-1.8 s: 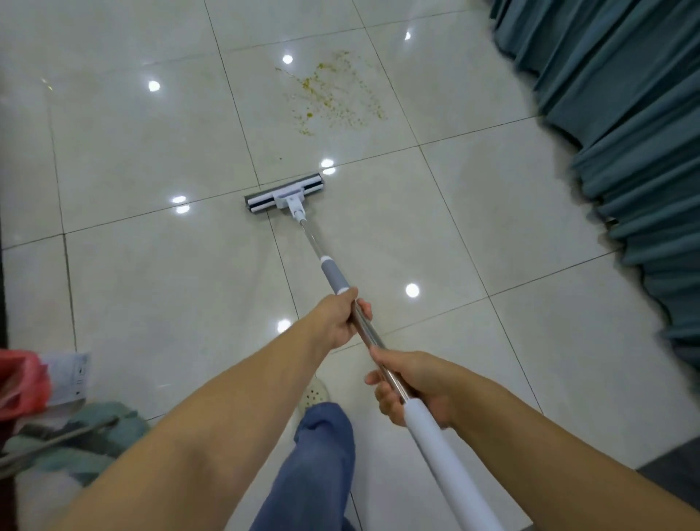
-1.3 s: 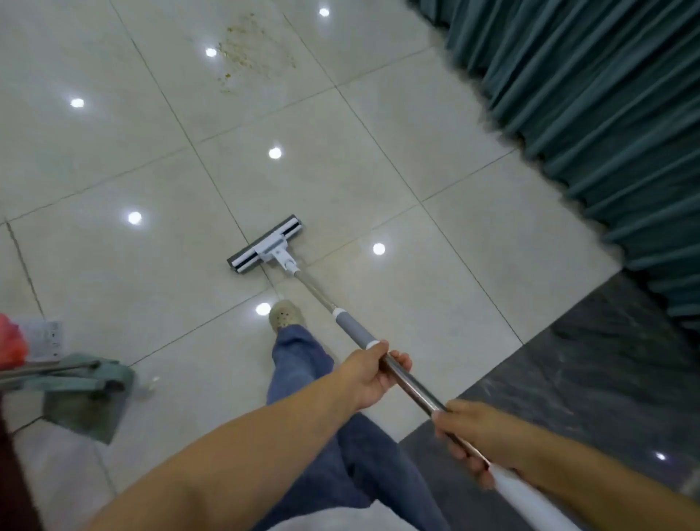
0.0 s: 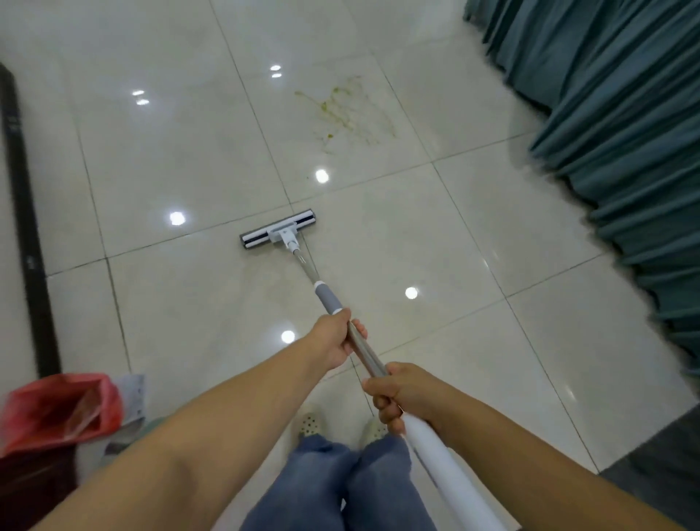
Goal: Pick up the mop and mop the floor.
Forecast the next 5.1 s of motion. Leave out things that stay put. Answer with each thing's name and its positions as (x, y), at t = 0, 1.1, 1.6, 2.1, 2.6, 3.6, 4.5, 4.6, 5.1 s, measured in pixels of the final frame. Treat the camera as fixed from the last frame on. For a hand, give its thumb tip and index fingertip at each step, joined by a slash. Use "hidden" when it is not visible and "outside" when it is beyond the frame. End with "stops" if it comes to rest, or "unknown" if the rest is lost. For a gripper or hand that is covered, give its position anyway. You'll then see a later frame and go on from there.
white and grey sponge mop: (328, 298) (228, 9) outside outside (461, 47) outside (585, 35) (589, 27) outside
left hand: (350, 313)/(353, 319) (247, 41)/(251, 51) outside (319, 29)/(320, 36) (471, 76)/(476, 77) outside (591, 57)/(597, 59) (592, 51)/(599, 51) (523, 7)/(529, 5)
right hand: (359, 385)/(366, 386) (233, 29)/(236, 24) outside (331, 5)/(335, 11) (511, 60)/(517, 63) outside (649, 46)/(645, 53) (652, 37)/(649, 44) outside

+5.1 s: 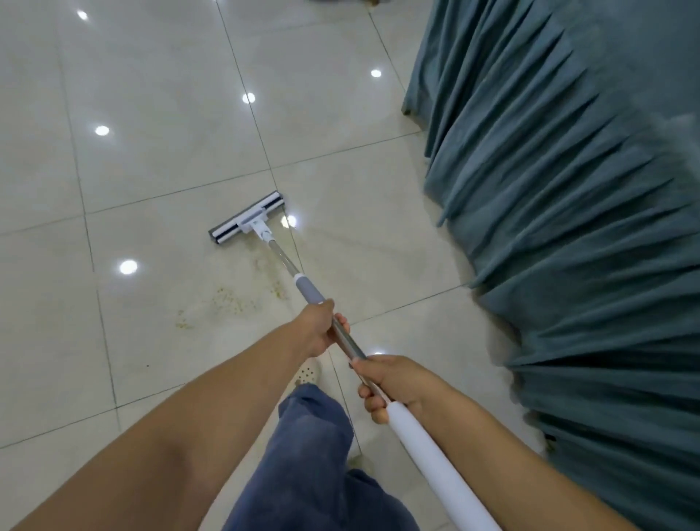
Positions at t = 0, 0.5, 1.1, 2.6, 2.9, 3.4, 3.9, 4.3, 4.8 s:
white and grey sponge mop: (310, 291) (249, 185) (425, 350) (338, 248) (387, 340) outside outside (213, 388) (202, 370)
left hand: (333, 303)/(335, 311) (269, 205)/(268, 210) (433, 349)/(442, 364) (341, 249)/(349, 267) (384, 333)/(399, 356) outside (378, 518)/outside (223, 375)/(242, 397) (217, 355)/(226, 375)
right hand: (351, 365)/(352, 376) (264, 234)/(268, 243) (489, 431)/(501, 453) (364, 303)/(367, 320) (431, 422)/(441, 444) outside outside (278, 494)/(277, 487) (258, 458)/(261, 451)

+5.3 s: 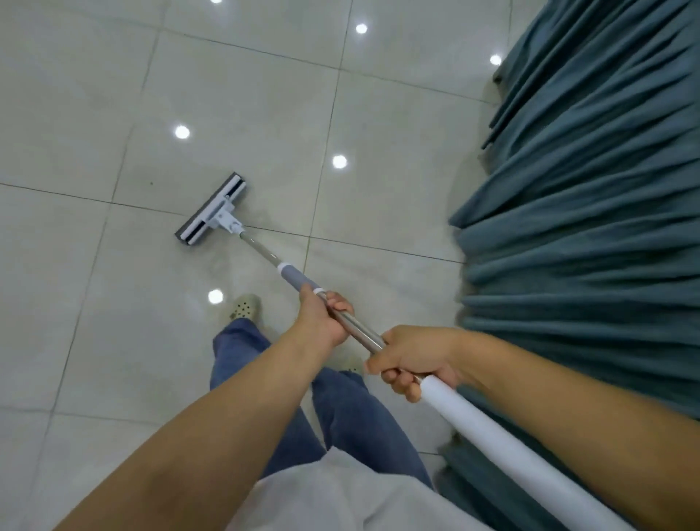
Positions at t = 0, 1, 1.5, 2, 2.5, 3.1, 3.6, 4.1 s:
white and grey sponge mop: (299, 279) (46, 101) outside (185, 169) (332, 219) (137, 142) outside outside
left hand: (310, 275)/(327, 296) (84, 117)/(94, 126) (22, 99)/(31, 108) (204, 175)/(224, 184) (333, 217)/(362, 225) (155, 154)/(177, 153) outside outside
right hand: (369, 379)/(382, 371) (95, 143)/(104, 144) (22, 124)/(33, 125) (246, 214)/(265, 217) (450, 266)/(449, 247) (224, 166)/(231, 152) outside outside

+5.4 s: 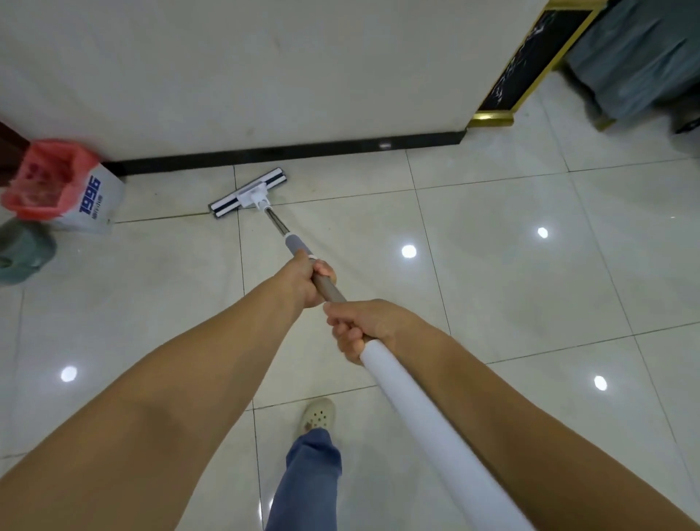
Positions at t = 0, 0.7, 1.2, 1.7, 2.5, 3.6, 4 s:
white and grey sponge mop: (297, 246) (500, 435) (395, 264) (373, 203) (446, 221) outside outside
left hand: (311, 246)/(315, 263) (502, 424)/(523, 457) (392, 268)/(402, 288) (382, 224)/(386, 235) (440, 240)/(448, 255) outside outside
right hand: (322, 314)/(335, 323) outside (410, 345)/(422, 362) (391, 271)/(395, 286) (462, 297)/(459, 311) outside outside

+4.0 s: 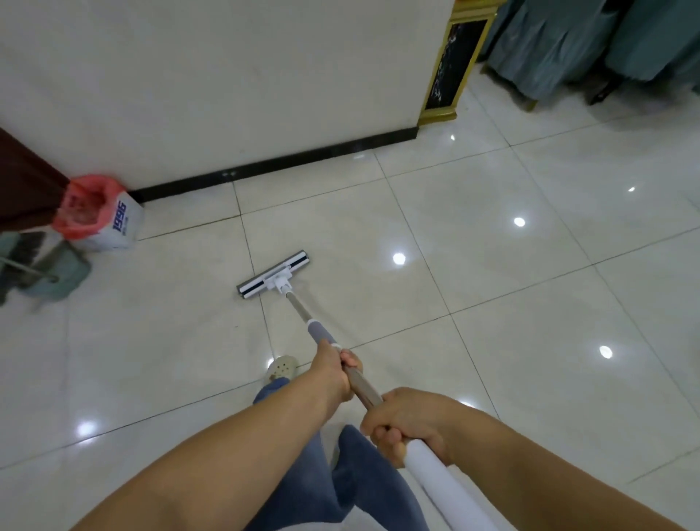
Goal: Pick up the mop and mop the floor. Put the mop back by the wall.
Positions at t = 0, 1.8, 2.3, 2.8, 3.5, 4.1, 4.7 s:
white and grey sponge mop: (322, 334) (230, 290) (223, 267) (150, 141) (111, 48) outside outside
left hand: (333, 329)/(341, 350) (226, 295)/(235, 305) (225, 291)/(220, 265) (122, 117)/(111, 99) outside outside outside
right hand: (363, 440)/(372, 431) (211, 327)/(205, 330) (229, 277)/(231, 265) outside outside outside outside

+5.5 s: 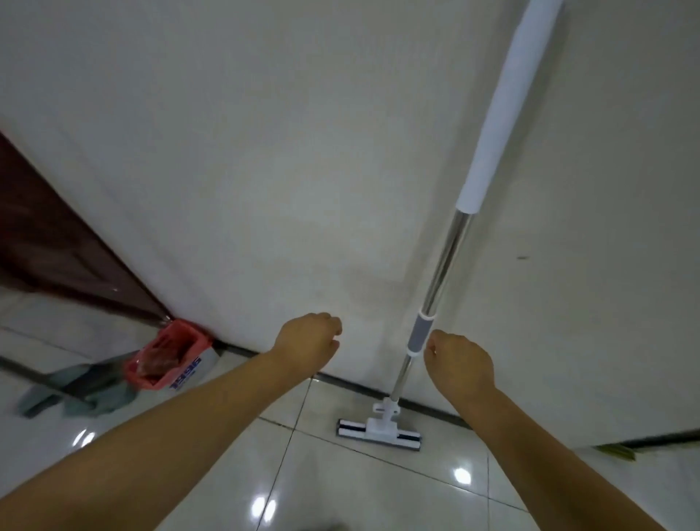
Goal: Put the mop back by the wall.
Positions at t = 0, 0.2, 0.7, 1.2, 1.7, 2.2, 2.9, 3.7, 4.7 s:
green broom and dustpan set: (60, 389) (60, 389) (60, 389) (60, 389) (60, 389) (67, 337) (120, 399) (236, 405) (278, 372)
left hand: (338, 332)/(339, 321) (235, 386)/(239, 375) outside outside outside outside outside (36, 388)/(47, 387) (183, 313)/(182, 312)
right hand: (437, 343)/(435, 353) (367, 361)/(369, 376) (80, 395)/(99, 401) outside outside outside outside outside (160, 287)/(172, 278)

